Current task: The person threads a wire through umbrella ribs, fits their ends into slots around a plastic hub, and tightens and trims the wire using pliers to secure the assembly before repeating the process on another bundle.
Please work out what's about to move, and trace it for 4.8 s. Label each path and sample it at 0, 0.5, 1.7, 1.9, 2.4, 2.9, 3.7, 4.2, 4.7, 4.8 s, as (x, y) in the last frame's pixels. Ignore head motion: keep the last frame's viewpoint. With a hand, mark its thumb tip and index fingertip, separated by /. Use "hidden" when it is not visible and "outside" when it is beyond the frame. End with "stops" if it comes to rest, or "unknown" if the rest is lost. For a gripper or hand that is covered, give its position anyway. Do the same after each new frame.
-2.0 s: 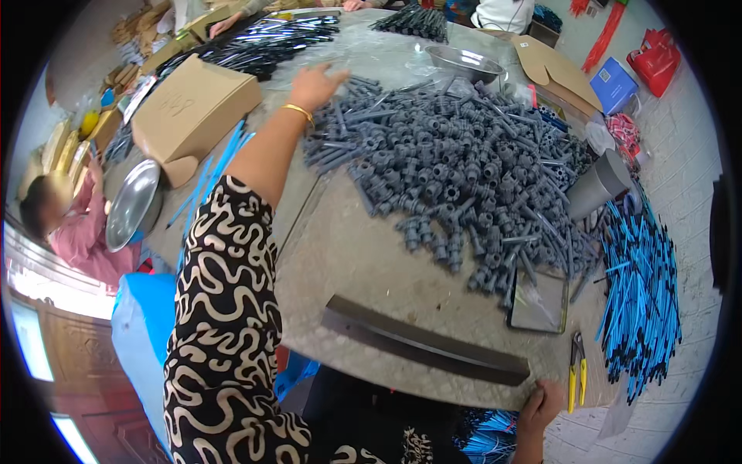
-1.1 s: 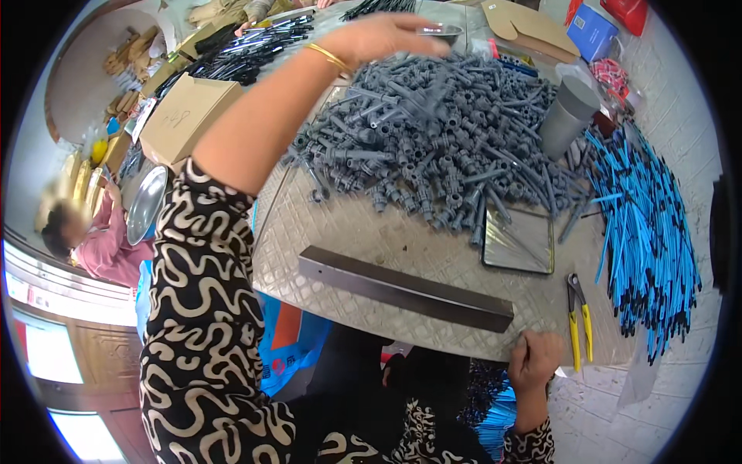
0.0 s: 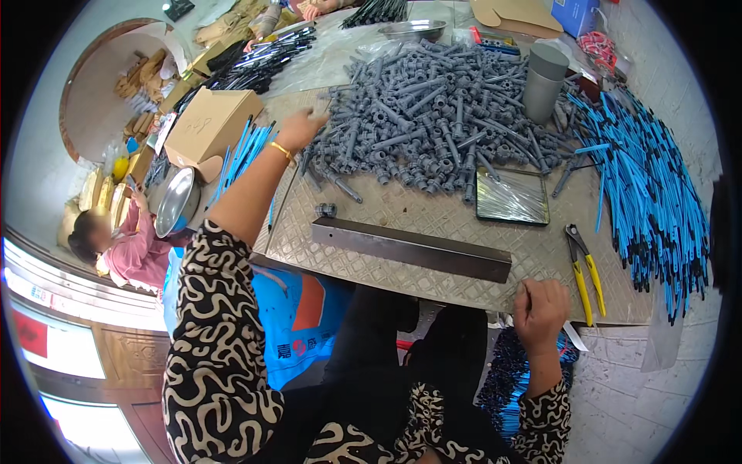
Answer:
bundle of blue umbrella ribs: hidden hidden hidden (624, 171) (609, 93) (488, 193) (363, 294) (318, 321) (387, 234) (404, 218)
left hand: (326, 116)/(311, 110) (339, 130)/(331, 126) (357, 187)/(353, 141) (354, 204)/(359, 167) (442, 167)/(451, 152) (448, 137)/(467, 128) (209, 296)/(240, 319) (223, 274)/(234, 298) (406, 188)/(415, 153) (424, 187)/(420, 152)
right hand: (524, 289)/(529, 287) (524, 288)/(528, 288) (623, 189)/(630, 188) (624, 181)/(627, 182) (606, 125)/(617, 125) (511, 276)/(515, 266) (495, 323)/(504, 292) (591, 203)/(596, 208) (543, 292)/(532, 302) (496, 330)/(491, 334)

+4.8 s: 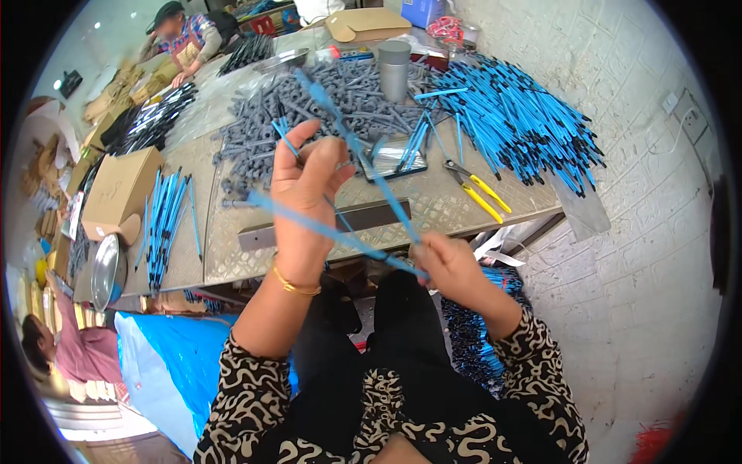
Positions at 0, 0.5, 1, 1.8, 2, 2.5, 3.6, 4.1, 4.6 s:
bundle of blue umbrella ribs: (311, 176) (313, 205) (288, 225) (320, 195) (311, 205) (320, 204) (345, 216) (349, 225) (321, 249)
left hand: (318, 145)/(309, 130) (297, 171)/(287, 175) (240, 234)/(259, 208) (330, 164)/(318, 155) (315, 174)/(304, 169) (339, 186)/(331, 183) (341, 202)/(360, 187) (362, 216)/(378, 192) (335, 245)/(356, 221)
right hand: (419, 246)/(418, 255) (416, 281)/(412, 269) (409, 136)/(426, 148) (425, 229)/(423, 224) (426, 239)/(421, 228) (410, 280)/(407, 262) (494, 127)/(500, 134) (493, 127)/(505, 127) (498, 120)/(501, 117)

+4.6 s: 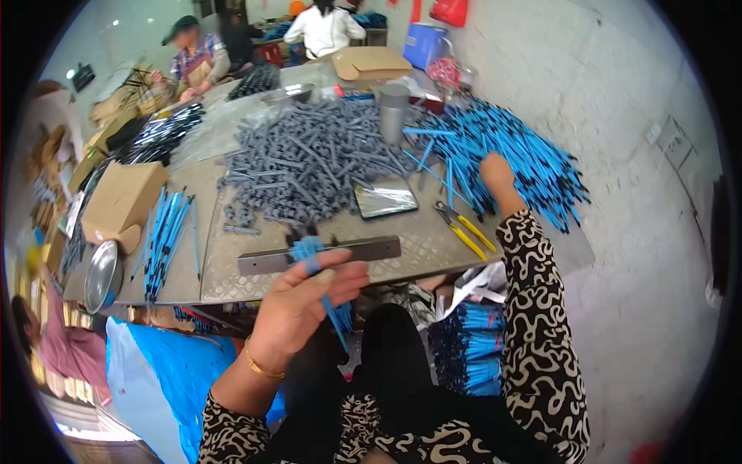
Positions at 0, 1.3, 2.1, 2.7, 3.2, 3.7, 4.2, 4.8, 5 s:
bundle of blue umbrella ribs: (318, 278) (297, 244) (306, 263) (332, 295) (333, 279) (313, 248) (316, 257) (335, 253) (333, 266)
left hand: (331, 275)/(350, 256) (298, 208)/(308, 199) (298, 230)/(294, 227) (300, 287)/(317, 287) (328, 274)/(348, 261) (314, 208)/(309, 197) (293, 227)/(303, 210) (281, 232)/(305, 220) (297, 260)/(314, 249)
right hand: (486, 164)/(489, 161) (436, 246)/(427, 258) (366, 318)/(356, 298) (462, 180)/(471, 185) (486, 158)/(478, 162) (439, 267)/(430, 268) (402, 296)/(396, 288) (420, 289)/(402, 275) (447, 221)/(450, 209)

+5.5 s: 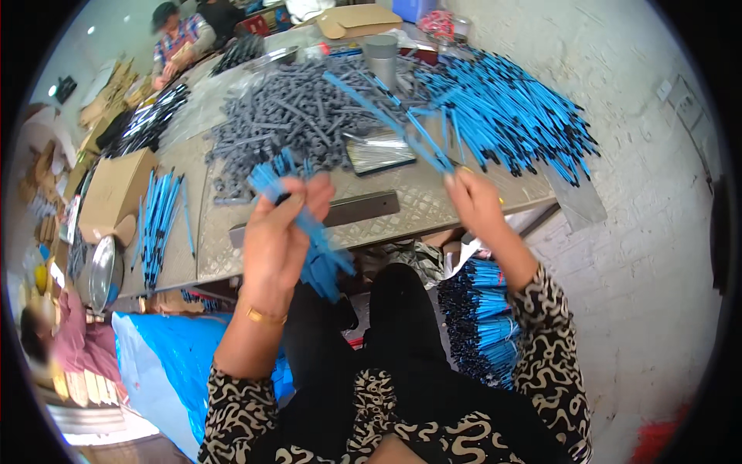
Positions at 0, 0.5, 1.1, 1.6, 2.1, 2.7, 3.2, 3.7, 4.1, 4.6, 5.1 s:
bundle of blue umbrella ribs: (299, 223) (301, 214) (329, 243) (303, 228) (283, 215) (260, 240) (239, 337) (227, 351) (248, 341) (289, 256) (292, 246)
left hand: (301, 190)/(304, 183) (290, 179)/(287, 176) (302, 251)/(316, 226) (299, 234)/(314, 200) (287, 189)/(276, 181) (243, 252)/(251, 235) (223, 323)/(234, 299) (239, 324)/(251, 294) (254, 321)/(268, 288) (298, 302)/(311, 266) (309, 275)/(314, 257)
right hand: (446, 182)/(459, 195) (419, 269)/(419, 259) (530, 143)/(530, 139) (512, 130)/(521, 140) (385, 296)/(397, 293) (375, 295)/(366, 275) (339, 339)/(308, 290) (330, 352)/(293, 300) (330, 346)/(282, 297) (375, 139)/(373, 141) (389, 152)/(394, 149)

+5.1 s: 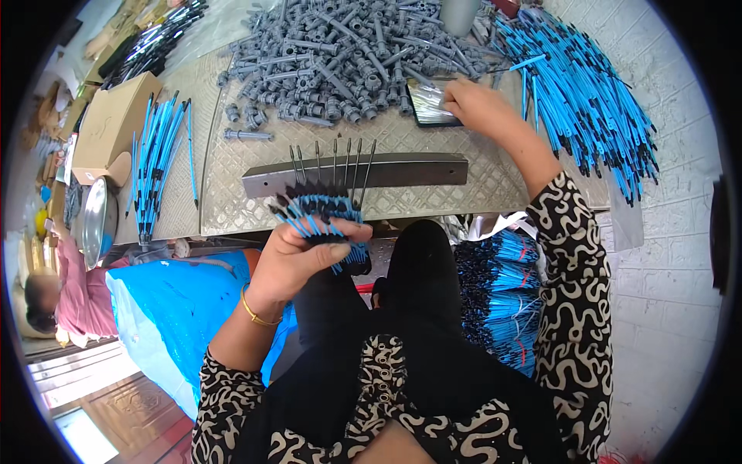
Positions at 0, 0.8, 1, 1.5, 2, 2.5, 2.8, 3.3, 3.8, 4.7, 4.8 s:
bundle of blue umbrella ribs: (325, 215) (329, 213) (330, 211) (325, 211) (330, 212) (334, 216) stops
thin metal wire: (438, 90) (380, 159) (347, 180) (358, 171) (366, 171) (356, 178) (353, 185) (349, 194) (345, 198) (334, 198) (330, 201)
thin metal wire: hidden hidden hidden hidden hidden hidden hidden hidden hidden (403, 171) (386, 187)
left hand: (344, 254)/(354, 232) (343, 214)/(351, 190) (345, 216)/(352, 190) (342, 223)/(351, 197) (347, 226)/(355, 204) (353, 231)/(361, 210) (354, 232)/(364, 210) (357, 239)/(367, 214) (358, 244)/(369, 216) (356, 240)/(367, 226) (355, 241)/(365, 226)
right hand: (450, 102)/(456, 99) (405, 162)/(399, 150) (382, 190)/(377, 175) (392, 180)/(387, 168) (390, 178)/(399, 167) (384, 191)/(395, 178) (380, 196)/(393, 182) (374, 202)/(383, 187) (368, 210)/(376, 198) (411, 184)/(407, 170) (412, 198)/(406, 185)

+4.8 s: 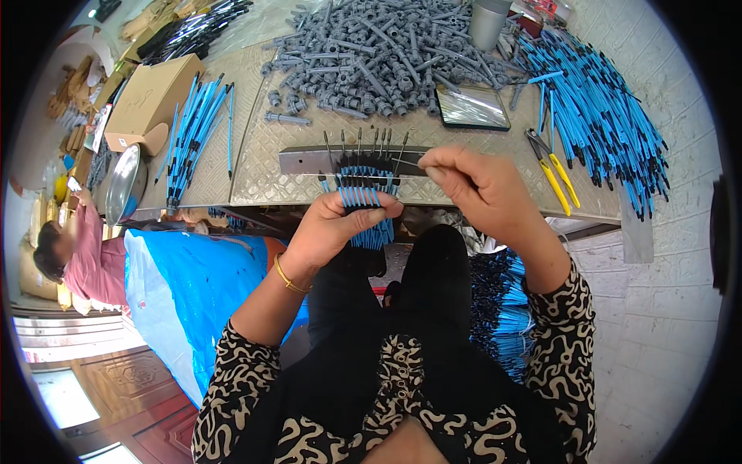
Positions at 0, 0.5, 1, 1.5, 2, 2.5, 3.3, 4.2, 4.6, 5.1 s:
thin metal wire: (362, 177) (354, 182) (352, 190) (360, 198) (368, 209) (371, 217) (366, 217) (365, 215) (365, 210) (377, 214)
thin metal wire: (415, 164) (411, 168) (406, 171) (395, 173) (384, 177) (376, 182) (377, 180) (371, 181) (367, 186) (363, 198)
left hand: (381, 217)/(391, 204) (379, 217)/(392, 206) (380, 221)/(393, 210) (382, 227)/(396, 214) (381, 232)/(395, 220) (380, 236)/(396, 223) (382, 237)/(398, 225) (378, 234)/(396, 223) (374, 232)/(392, 225) (393, 236)/(405, 224)
right hand: (437, 175)/(432, 165) (432, 178)/(425, 166) (428, 178)/(424, 167) (413, 182)/(401, 163) (406, 190)/(382, 165) (394, 194)/(377, 174) (397, 195)/(376, 179) (380, 196)/(363, 173) (388, 202)/(363, 181) (357, 180)/(363, 173)

